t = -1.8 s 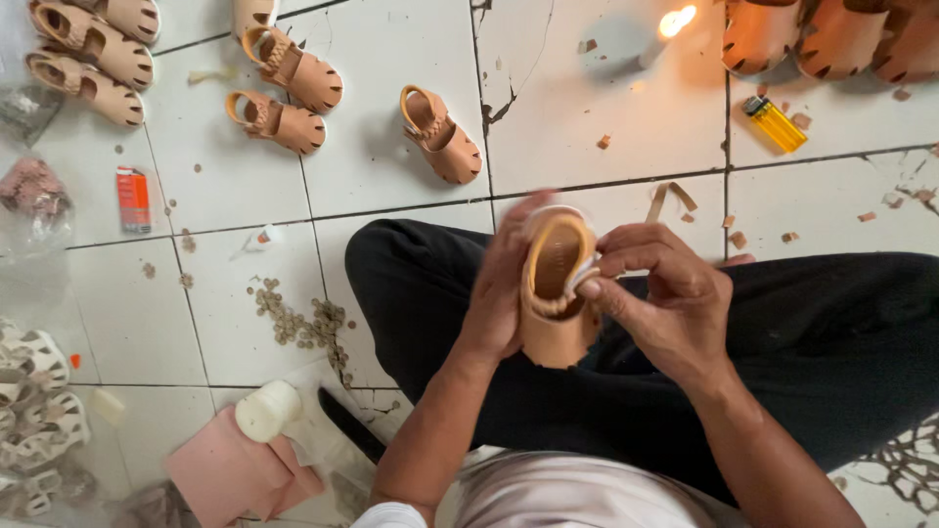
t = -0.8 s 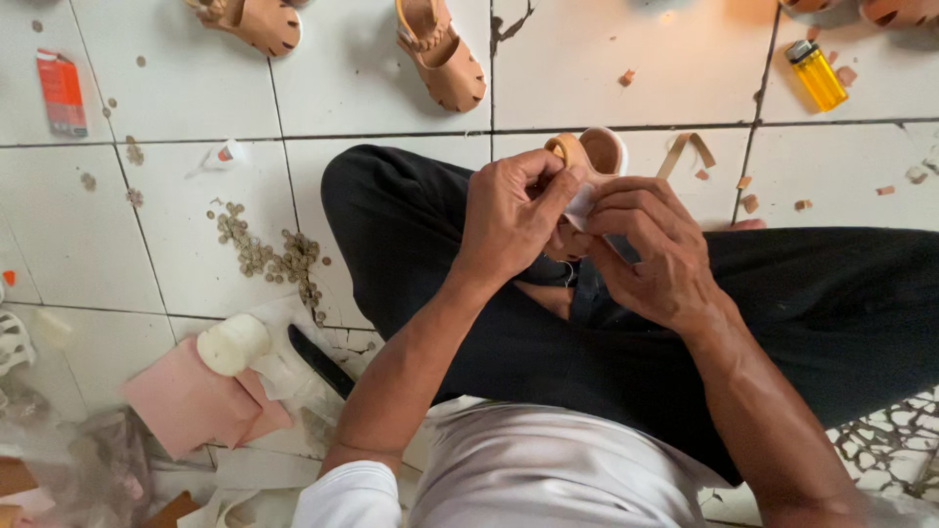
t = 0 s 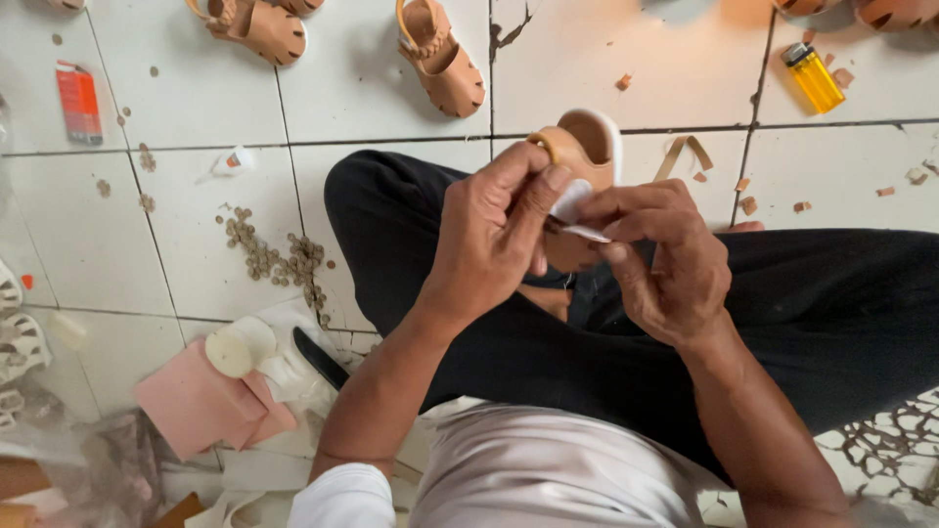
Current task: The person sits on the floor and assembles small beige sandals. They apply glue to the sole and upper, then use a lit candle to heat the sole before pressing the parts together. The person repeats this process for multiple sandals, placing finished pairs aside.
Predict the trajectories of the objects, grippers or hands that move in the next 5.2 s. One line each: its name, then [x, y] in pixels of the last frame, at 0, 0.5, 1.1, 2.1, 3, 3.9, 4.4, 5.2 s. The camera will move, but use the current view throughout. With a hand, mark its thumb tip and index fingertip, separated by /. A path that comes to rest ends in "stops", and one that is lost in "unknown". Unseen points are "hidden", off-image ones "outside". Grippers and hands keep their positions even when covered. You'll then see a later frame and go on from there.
small beige sandal with white sole: [578, 188] [581, 184] [578, 177] [572, 184] outside outside outside outside
left hand: [565, 170]/[567, 190] [577, 190]/[578, 208] [606, 230]/[588, 209] [556, 192]/[566, 189] [523, 51]/[544, 4] [568, 43]/[590, 17] [571, 44]/[595, 24] [575, 48]/[594, 29]
right hand: [593, 236]/[616, 226] [607, 228]/[621, 218] [600, 206]/[618, 197] [579, 221]/[595, 149] outside outside outside outside

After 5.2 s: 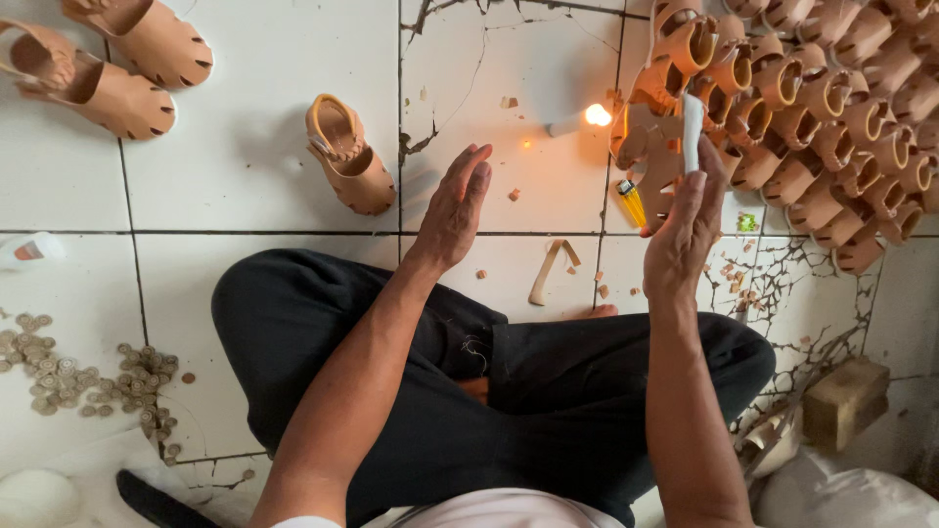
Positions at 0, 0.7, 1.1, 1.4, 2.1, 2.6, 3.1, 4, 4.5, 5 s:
small beige sandal with white sole: [668, 158] [697, 150] [678, 123] [679, 128] [658, 121] [691, 155] [663, 131] [505, 347] [485, 356] [491, 392]
left hand: [485, 168]/[486, 147] [485, 168]/[486, 148] [489, 169]/[486, 150] [489, 171]/[487, 154] [490, 174]/[486, 156] [491, 172]/[488, 155] [491, 176]/[491, 160] [487, 334]/[513, 287] [446, 290]/[530, 296] [474, 311]/[539, 352]
right hand: [700, 177]/[694, 140] [666, 193]/[738, 155] [648, 149]/[719, 117] [647, 152]/[714, 124] [641, 148]/[709, 117] [717, 173]/[728, 120] [690, 138]/[700, 90] [558, 321]/[560, 295] [573, 338]/[570, 309] [541, 399]/[514, 373]

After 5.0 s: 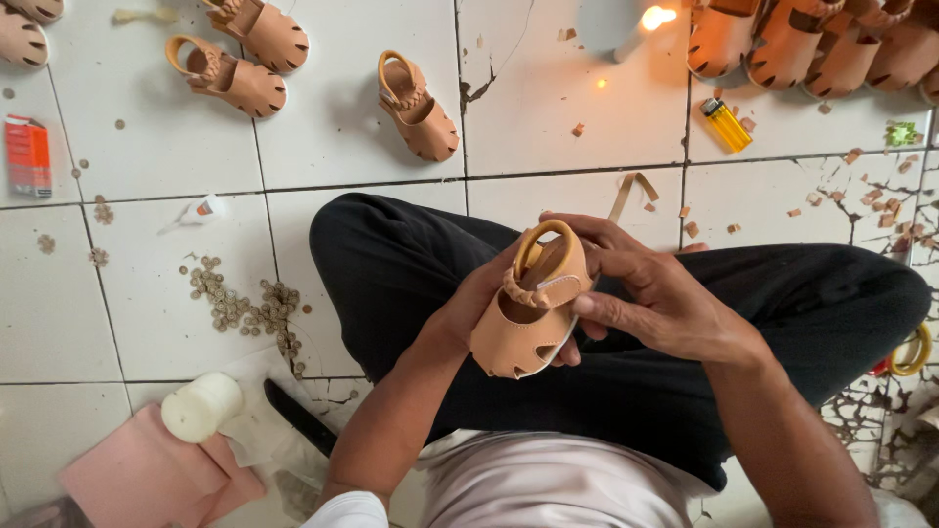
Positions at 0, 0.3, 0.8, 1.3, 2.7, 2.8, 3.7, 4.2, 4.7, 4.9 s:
small beige sandal with white sole: [533, 302] [539, 303] [602, 287] [613, 293] [573, 181] [576, 151] [551, 130] stops
small beige sandal with white sole: [418, 107] [418, 107] [418, 107] [418, 107] [418, 107] [418, 107] [489, 151] [628, 160] outside outside
left hand: [520, 232]/[587, 270] [530, 234]/[590, 279] [577, 320]/[578, 225] [595, 334]/[595, 232] [517, 171]/[490, 137] [453, 132]/[426, 109] [421, 134]/[439, 119] [616, 197]/[603, 152] [529, 116]/[512, 100] [531, 114]/[520, 100]
right hand: [578, 304]/[557, 286] [580, 303]/[565, 286] [596, 299]/[617, 255] [602, 294]/[613, 262] [555, 228]/[588, 182] [553, 202]/[594, 145] [542, 202]/[526, 135] [642, 199]/[653, 165] [803, 24]/outside outside

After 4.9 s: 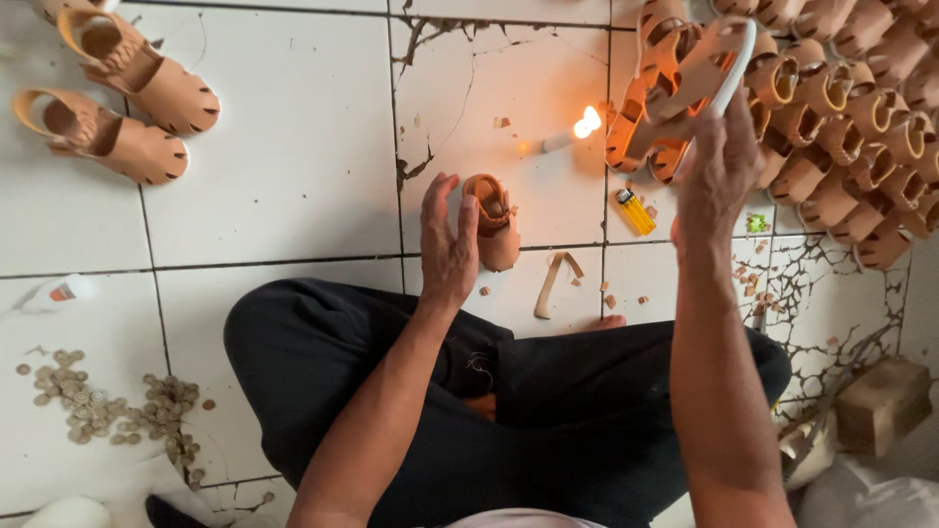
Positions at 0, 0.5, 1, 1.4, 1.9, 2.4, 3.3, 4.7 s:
small beige sandal with white sole: [698, 91] [680, 65] [679, 84] [688, 85] [680, 63] [679, 79] [652, 43] [615, 50]
left hand: [471, 199]/[455, 177] [560, 132]/[560, 83] [571, 136]/[580, 90] [579, 127]/[594, 85] [571, 118]/[585, 78] [568, 113]/[584, 74] [567, 106]/[572, 67] [527, 109]/[540, 80]
right hand: [706, 116]/[730, 76] [697, 89]/[725, 54] [691, 113]/[723, 73] [694, 125]/[728, 83] [687, 101]/[723, 63] [674, 120]/[726, 72] [650, 69]/[690, 11] [606, 89]/[641, 29]

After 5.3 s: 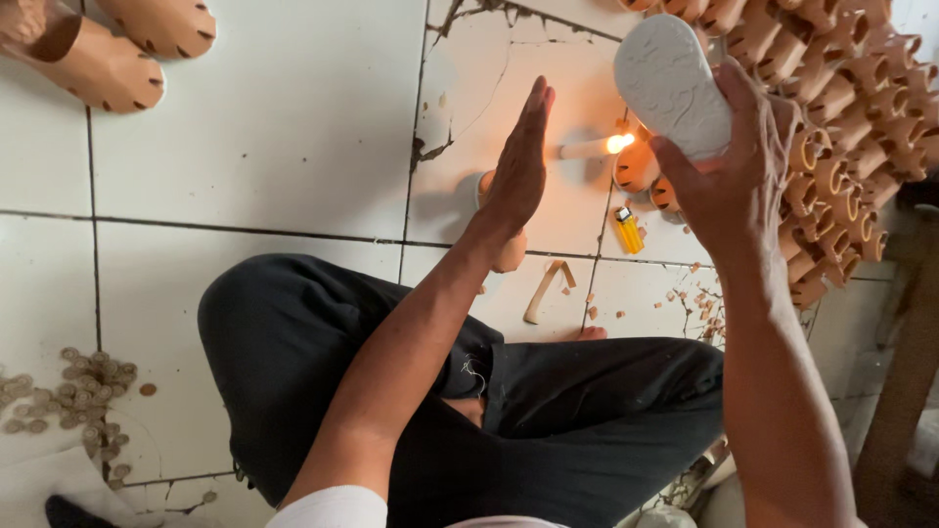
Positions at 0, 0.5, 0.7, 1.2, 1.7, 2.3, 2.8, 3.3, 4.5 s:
small beige sandal with white sole: [675, 91] [647, 105] [629, 108] [538, 302] [560, 341] [598, 377] [594, 360] [571, 458] [528, 395]
left hand: [534, 110]/[540, 80] [536, 100]/[538, 66] [562, 113]/[534, 62] [534, 284]/[535, 219] [488, 282]/[505, 251] [521, 301]/[553, 285] [556, 329]/[548, 267] [514, 328]/[571, 408] [511, 342]/[521, 347]
right hand: [662, 151]/[724, 80] [649, 168]/[696, 86] [629, 163]/[661, 90] [613, 234]/[627, 170] [571, 329]/[598, 304] [605, 363]/[613, 318] [565, 333]/[563, 299] [591, 401]/[574, 334] [559, 356]/[559, 321]

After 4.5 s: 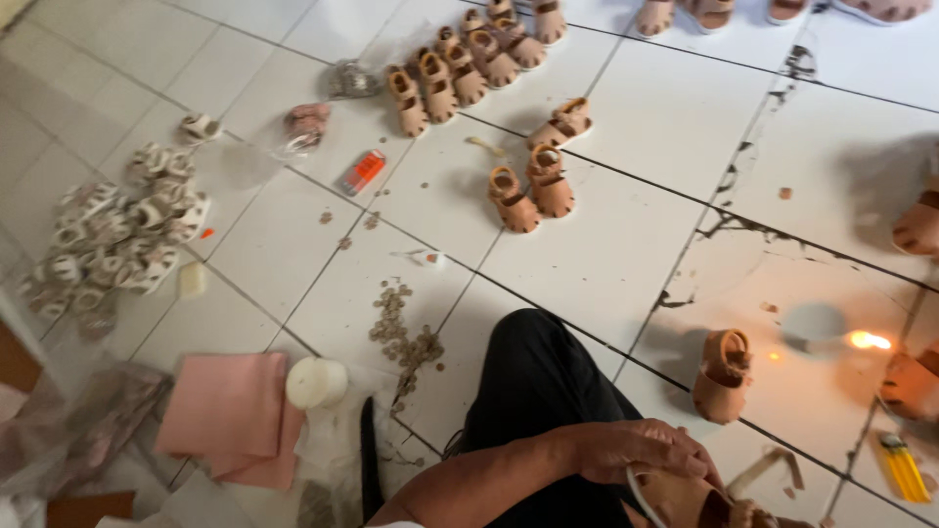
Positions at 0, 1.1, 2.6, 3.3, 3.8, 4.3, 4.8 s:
small beige sandal with white sole: [723, 375] [723, 375] [689, 395] [721, 406] [768, 428] [707, 429] [691, 394]
small beige sandal with white sole: [697, 502] outside [629, 306] [634, 302] [665, 345] [661, 371] [662, 356]
left hand: [696, 456]/[707, 487] [687, 491]/[696, 513] [675, 377]/[679, 372] [652, 344]/[639, 322] [643, 367]/[652, 322] [639, 385]/[684, 362] [655, 354]/[692, 340]
right hand: outside/[764, 493] outside [687, 419]/[715, 395] [756, 418]/[733, 395] [817, 426]/[762, 413] [762, 418]/[721, 419] [680, 425]/[709, 382]

